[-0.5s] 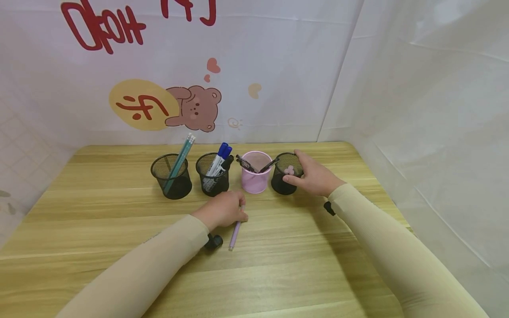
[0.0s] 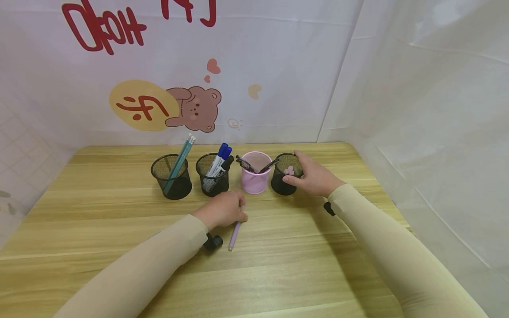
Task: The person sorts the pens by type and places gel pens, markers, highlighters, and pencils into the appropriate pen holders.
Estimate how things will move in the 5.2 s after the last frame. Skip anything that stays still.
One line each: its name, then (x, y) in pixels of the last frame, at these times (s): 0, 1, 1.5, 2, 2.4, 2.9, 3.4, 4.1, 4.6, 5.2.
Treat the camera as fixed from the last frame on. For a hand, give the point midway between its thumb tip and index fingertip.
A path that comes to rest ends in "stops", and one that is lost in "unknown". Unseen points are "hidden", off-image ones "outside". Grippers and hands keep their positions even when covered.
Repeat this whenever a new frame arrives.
light purple highlighter pen: (235, 234) (240, 224) (247, 215) (252, 204) (257, 194) (258, 179) (257, 165) (266, 160) (273, 165) (277, 167)
left hand: (245, 216) (249, 201) (253, 190) (256, 183) (255, 175) (251, 163) (246, 157) (257, 155) (264, 158) (270, 162)

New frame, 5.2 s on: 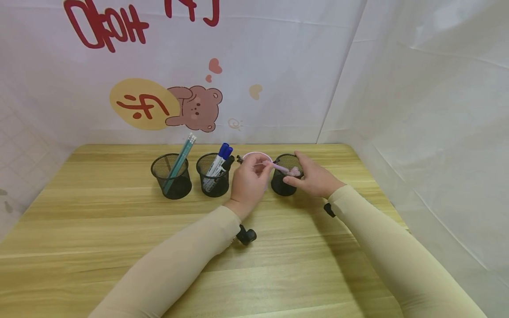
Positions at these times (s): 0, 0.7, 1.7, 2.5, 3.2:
left hand: (271, 162) (273, 166) (246, 177) (166, 168) (132, 169)
right hand: (291, 164) (291, 164) (291, 165) (290, 166) (309, 155)

